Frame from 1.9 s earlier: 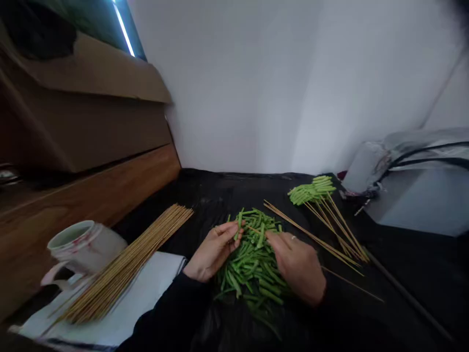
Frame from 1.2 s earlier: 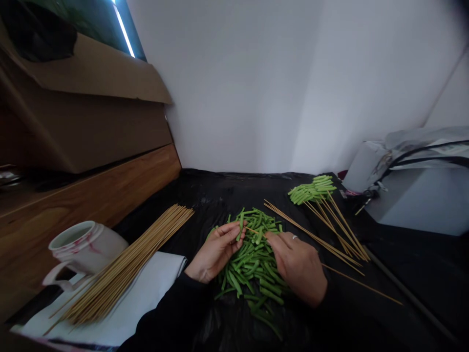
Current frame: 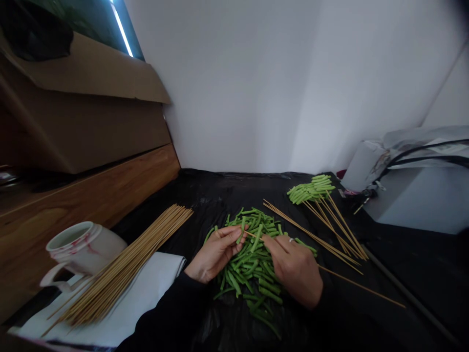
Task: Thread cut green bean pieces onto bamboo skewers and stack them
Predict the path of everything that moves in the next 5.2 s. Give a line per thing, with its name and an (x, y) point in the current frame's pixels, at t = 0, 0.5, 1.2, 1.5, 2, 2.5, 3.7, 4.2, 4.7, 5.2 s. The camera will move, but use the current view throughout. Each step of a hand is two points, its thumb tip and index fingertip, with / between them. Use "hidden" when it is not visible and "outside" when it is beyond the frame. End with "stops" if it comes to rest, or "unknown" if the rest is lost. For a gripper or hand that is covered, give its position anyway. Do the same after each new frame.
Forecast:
bamboo skewer with green bean pieces: (322, 268) (322, 269) (321, 279) (321, 279) (320, 279) (319, 272) (330, 262) (334, 259) (333, 260) (325, 259)
cut green bean piece: (241, 233) (243, 231) (248, 233) (249, 233) (254, 236) hidden hidden hidden hidden hidden
left hand: (244, 232)/(246, 229) (244, 232)/(244, 231) (249, 236)/(250, 237) (250, 236)/(250, 237) (254, 241)/(253, 241) (248, 232)/(246, 234) (239, 226)/(240, 228) (253, 242)/(257, 231) (244, 238)/(247, 232) (234, 224)/(234, 217)
right hand: (275, 248)/(262, 238) (274, 248)/(262, 239) (270, 249)/(260, 247) (270, 249)/(261, 246) (269, 249)/(260, 249) (269, 246)/(263, 249) (282, 234)/(276, 234) (284, 231)/(280, 233) (282, 232)/(277, 232) (276, 241)/(267, 237)

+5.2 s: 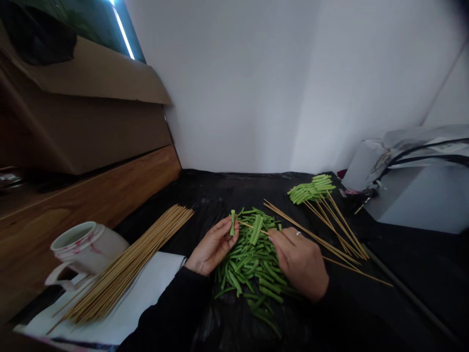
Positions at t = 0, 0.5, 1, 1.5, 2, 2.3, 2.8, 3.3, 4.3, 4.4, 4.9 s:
bamboo skewer with green bean pieces: (325, 258) (324, 259) (324, 260) (325, 262) (322, 264) (323, 270) (323, 274) (324, 277) stops
cut green bean piece: (232, 223) (234, 223) (235, 224) (237, 224) (237, 228) (238, 228) (239, 228) (241, 229) (243, 231) (243, 231) (249, 235)
left hand: (234, 224)/(234, 217) (234, 224)/(235, 217) (234, 225)/(236, 218) (238, 226)/(239, 221) (240, 228)/(241, 223) (240, 228)/(241, 224) (241, 229)/(242, 224) (243, 230)/(243, 226) (245, 233)/(247, 229) (246, 233)/(247, 229) (251, 237)/(250, 237)
right hand: (276, 240)/(267, 236) (274, 241)/(266, 237) (274, 242)/(266, 237) (275, 243)/(267, 239) (273, 244)/(267, 248) (273, 245)/(265, 248) (271, 245)/(267, 251) (271, 246)/(266, 253) (270, 247)/(266, 254) stops

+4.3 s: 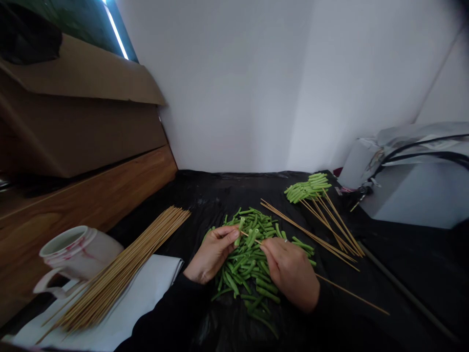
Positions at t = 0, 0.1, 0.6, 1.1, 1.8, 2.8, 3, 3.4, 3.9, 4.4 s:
bamboo skewer with green bean pieces: (320, 277) (320, 280) (318, 278) (325, 267) (324, 267) (319, 268) (319, 268) (319, 268) (318, 272) (318, 274)
left hand: (241, 233)/(243, 230) (242, 234)/(243, 230) (247, 237)/(246, 238) (237, 234)/(237, 234) (234, 246)/(237, 248) (232, 228)/(233, 221) (232, 227)/(234, 221) (234, 229)/(235, 223) (236, 231)/(238, 227) (237, 231)/(237, 226)
right hand: (267, 247)/(262, 255) (265, 248)/(262, 255) (263, 247)/(260, 256) (277, 234)/(270, 228) (274, 237)/(267, 231) (270, 247)/(259, 239) (270, 247)/(259, 240) (271, 248)/(259, 240) (269, 248)/(259, 245) (267, 248)/(259, 248)

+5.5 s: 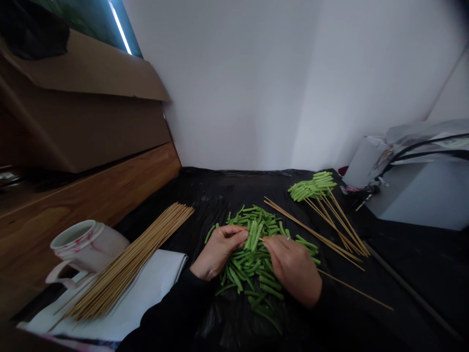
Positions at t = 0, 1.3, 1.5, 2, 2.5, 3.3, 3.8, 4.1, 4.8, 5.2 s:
cut green bean piece: hidden hidden (235, 229) (238, 226) (238, 226) (240, 229) (241, 231) (241, 231) (244, 235) (245, 236)
left hand: (249, 233)/(249, 232) (238, 255)/(238, 252) (239, 231)/(238, 226) (240, 225)/(242, 221) (240, 226)/(241, 221) (241, 229)/(240, 226) (243, 232)/(242, 228) (243, 233)/(242, 229) (245, 235)/(244, 232) (246, 237)/(244, 234)
right hand: (270, 245)/(263, 248) (277, 237)/(269, 233) (277, 238)/(268, 234) (274, 243)/(264, 238) (274, 244)/(263, 238) (273, 245)/(264, 246) (271, 246)/(265, 250) stops

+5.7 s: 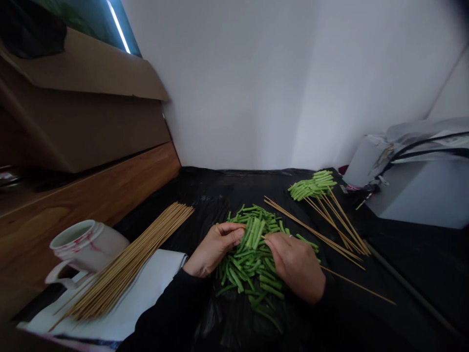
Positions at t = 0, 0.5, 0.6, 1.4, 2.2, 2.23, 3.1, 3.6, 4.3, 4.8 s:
left hand: (245, 232)/(245, 228) (241, 251)/(237, 250) (240, 252)/(238, 252) (238, 226)/(240, 221) (240, 227)/(241, 222) (240, 227)/(240, 222) (240, 227)/(238, 222) (239, 226)/(239, 224) (242, 230)/(242, 226) (243, 230)/(243, 228)
right hand: (272, 242)/(266, 246) (277, 235)/(271, 236) (276, 235)/(271, 236) (273, 239)/(267, 242) (273, 242)/(265, 242) (272, 242)/(266, 242) (274, 242)/(265, 242) (274, 243)/(266, 243) (272, 244)/(266, 249) (272, 245)/(265, 250)

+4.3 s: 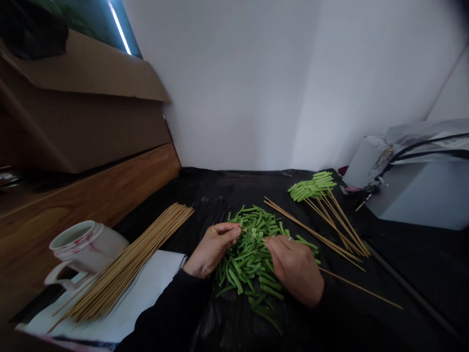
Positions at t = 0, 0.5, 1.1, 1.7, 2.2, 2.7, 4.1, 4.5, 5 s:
bamboo skewer with green bean pieces: (322, 269) (322, 271) (322, 272) (322, 270) (331, 265) (329, 266) (324, 267) stops
right hand: (272, 245)/(266, 251) (272, 247)/(264, 251) (271, 247)/(264, 253) (272, 245)/(264, 246) (279, 236)/(272, 234) (277, 237)/(270, 236) (273, 244)/(265, 243) stops

